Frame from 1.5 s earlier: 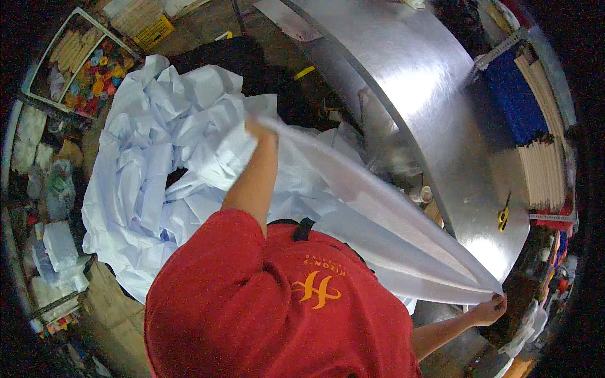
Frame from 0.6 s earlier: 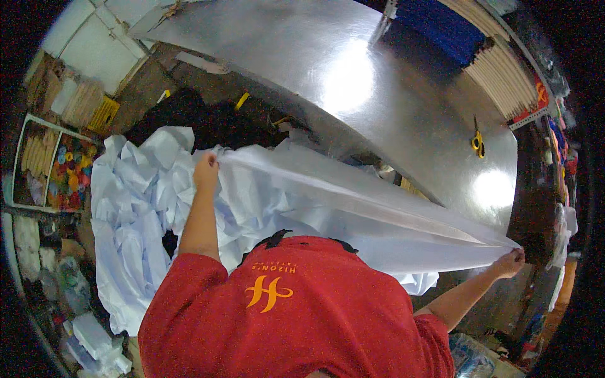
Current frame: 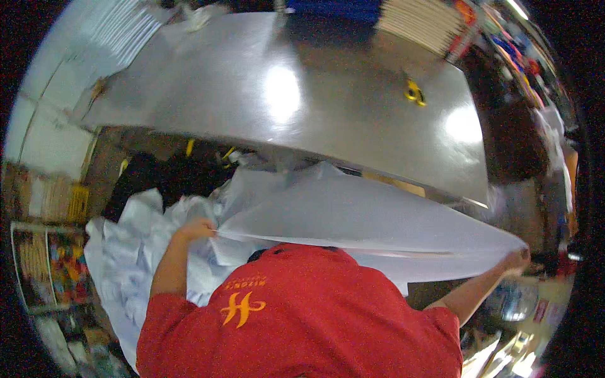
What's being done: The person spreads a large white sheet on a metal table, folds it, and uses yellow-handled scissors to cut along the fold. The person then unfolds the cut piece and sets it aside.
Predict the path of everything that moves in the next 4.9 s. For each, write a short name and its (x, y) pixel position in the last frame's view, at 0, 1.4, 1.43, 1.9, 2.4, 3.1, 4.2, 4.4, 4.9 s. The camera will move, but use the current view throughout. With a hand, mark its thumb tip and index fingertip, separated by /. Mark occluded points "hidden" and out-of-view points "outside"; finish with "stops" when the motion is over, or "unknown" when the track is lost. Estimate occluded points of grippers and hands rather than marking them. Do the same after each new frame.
large white fabric sheet: (279, 213) (256, 206) (257, 205) (337, 208) (291, 217) (182, 258) (162, 213) (178, 225) (193, 254)
left hand: (214, 237)/(213, 233) (200, 142)/(197, 141) (200, 142)/(197, 142) (191, 146)/(187, 146) (230, 181)/(228, 178) (234, 230)/(232, 223) (72, 81)/(69, 64) (129, 191)/(124, 179) (219, 289)/(222, 284)
right hand: (522, 248)/(524, 248) (486, 213)/(488, 216) (486, 212)/(488, 216) (480, 216)/(483, 215) (451, 224)/(451, 220) (243, 216)/(240, 213) (377, 137)/(372, 135) (428, 122)/(430, 113) (517, 92)/(520, 87)

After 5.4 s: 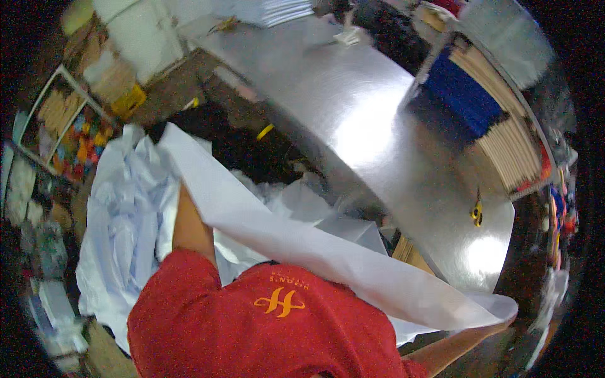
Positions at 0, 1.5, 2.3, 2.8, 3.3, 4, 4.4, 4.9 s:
large white fabric sheet: (255, 222) (343, 251) (380, 274) (313, 230) (354, 247) (343, 256) (267, 220) (283, 232)
left hand: (177, 118)/(174, 110) (273, 175)/(275, 172) (283, 142)/(281, 138) (304, 145)/(301, 142) (301, 141)/(299, 138) (323, 231)/(323, 228) (327, 253)/(327, 247) (275, 245)/(279, 243)
right hand: (512, 301)/(517, 298) (464, 356)/(464, 358) (465, 329)/(465, 330) (468, 332)/(468, 334) (464, 332)/(466, 332) (394, 290)/(398, 286) (327, 254)/(326, 251) (455, 299)/(460, 289)

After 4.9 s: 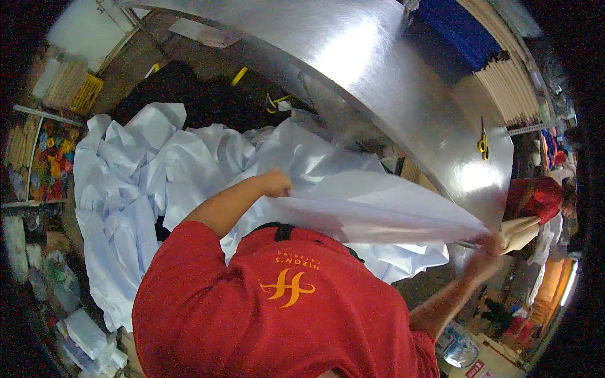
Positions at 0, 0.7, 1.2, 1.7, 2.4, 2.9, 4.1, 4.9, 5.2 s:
large white fabric sheet: (298, 184) (316, 162) (240, 199) (278, 223) (372, 184) (396, 213) (337, 172) (404, 209) (349, 189)
left hand: (286, 196)/(289, 193) (169, 44)/(176, 32) (258, 239)/(258, 229) (130, 118)/(138, 114) (254, 57)/(248, 55) (234, 113)/(231, 111) (306, 81)/(299, 78) (294, 83)/(286, 78) (335, 155)/(331, 147)
right hand: (485, 240)/(488, 229) (483, 233)/(482, 229) (550, 208)/(553, 205) (534, 221)/(535, 215) (477, 278)/(476, 277) (480, 268)/(480, 269) (478, 259)/(478, 261) (475, 263)/(479, 264) (421, 219)/(423, 213)

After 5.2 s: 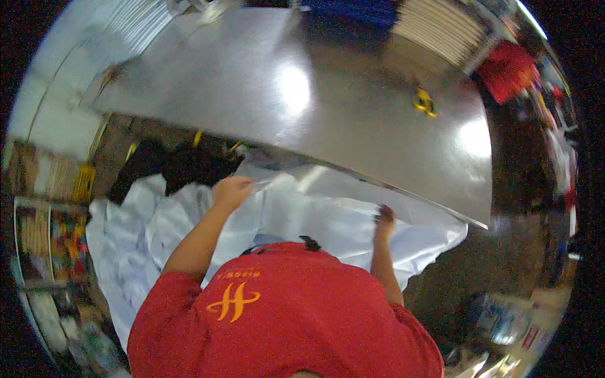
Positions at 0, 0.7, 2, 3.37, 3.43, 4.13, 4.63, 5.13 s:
large white fabric sheet: (279, 213) (183, 237) (266, 186) (336, 230) (338, 231) (258, 203) (255, 206) (261, 201)
left hand: (251, 187)/(248, 181) (236, 240)/(240, 235) outside (197, 188)/(192, 183) (196, 178)/(191, 175) (211, 144)/(206, 144) (196, 146)/(193, 146) (202, 136)/(197, 136)
right hand: (388, 216)/(390, 207) (276, 225)/(276, 222) (418, 157)/(412, 157) (483, 240)/(483, 243) (482, 241)/(482, 242) (488, 236)/(489, 236) stops

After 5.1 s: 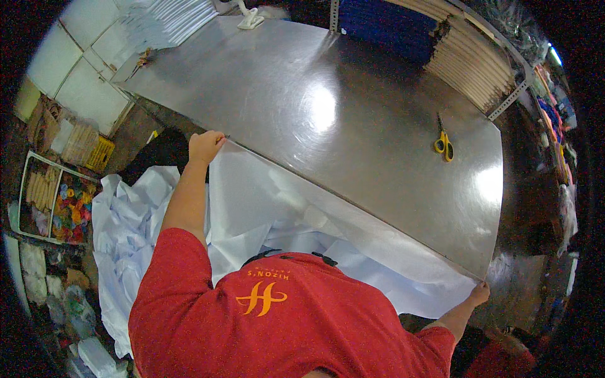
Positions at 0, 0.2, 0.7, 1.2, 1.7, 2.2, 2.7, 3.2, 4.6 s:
large white fabric sheet: (269, 213) (273, 210) (346, 243) (294, 230) (206, 230) (211, 237) (190, 250) (179, 171) (256, 231)
left hand: (224, 140)/(220, 138) (226, 137)/(223, 136) (215, 139)/(211, 138) (280, 222)/(280, 218) (261, 252)/(265, 248) (215, 261)/(221, 252) (183, 268)/(184, 269) (327, 51)/(326, 33) (235, 235)/(237, 234)
right hand: (483, 280)/(485, 282) (483, 279)/(485, 280) (480, 279)/(480, 280) (399, 257)/(402, 252) (275, 252)/(277, 249) (481, 220)/(482, 207) (493, 200)/(492, 194) (414, 173)/(411, 178) (523, 335)/(527, 331)

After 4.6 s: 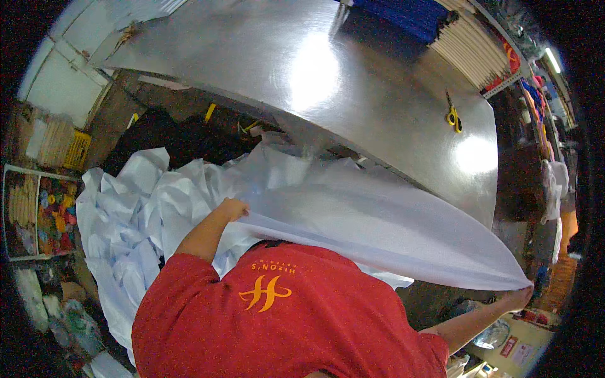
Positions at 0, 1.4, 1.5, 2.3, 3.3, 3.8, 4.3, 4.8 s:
large white fabric sheet: (279, 203) (373, 215) (371, 214) (295, 181) (325, 205) (275, 243) (179, 232) (201, 267)
left hand: (246, 212)/(247, 210) (213, 145)/(208, 141) (213, 145)/(208, 141) (243, 110)/(239, 110) (276, 190)/(274, 189) (324, 219)/(322, 215) (239, 246)/(247, 235) (196, 263)/(203, 239)
right hand: (528, 283)/(530, 280) (479, 241)/(480, 242) (478, 243)/(480, 243) (483, 242)/(483, 243) (451, 266)/(452, 265) (367, 229)/(374, 215) (258, 264)/(261, 259) unknown

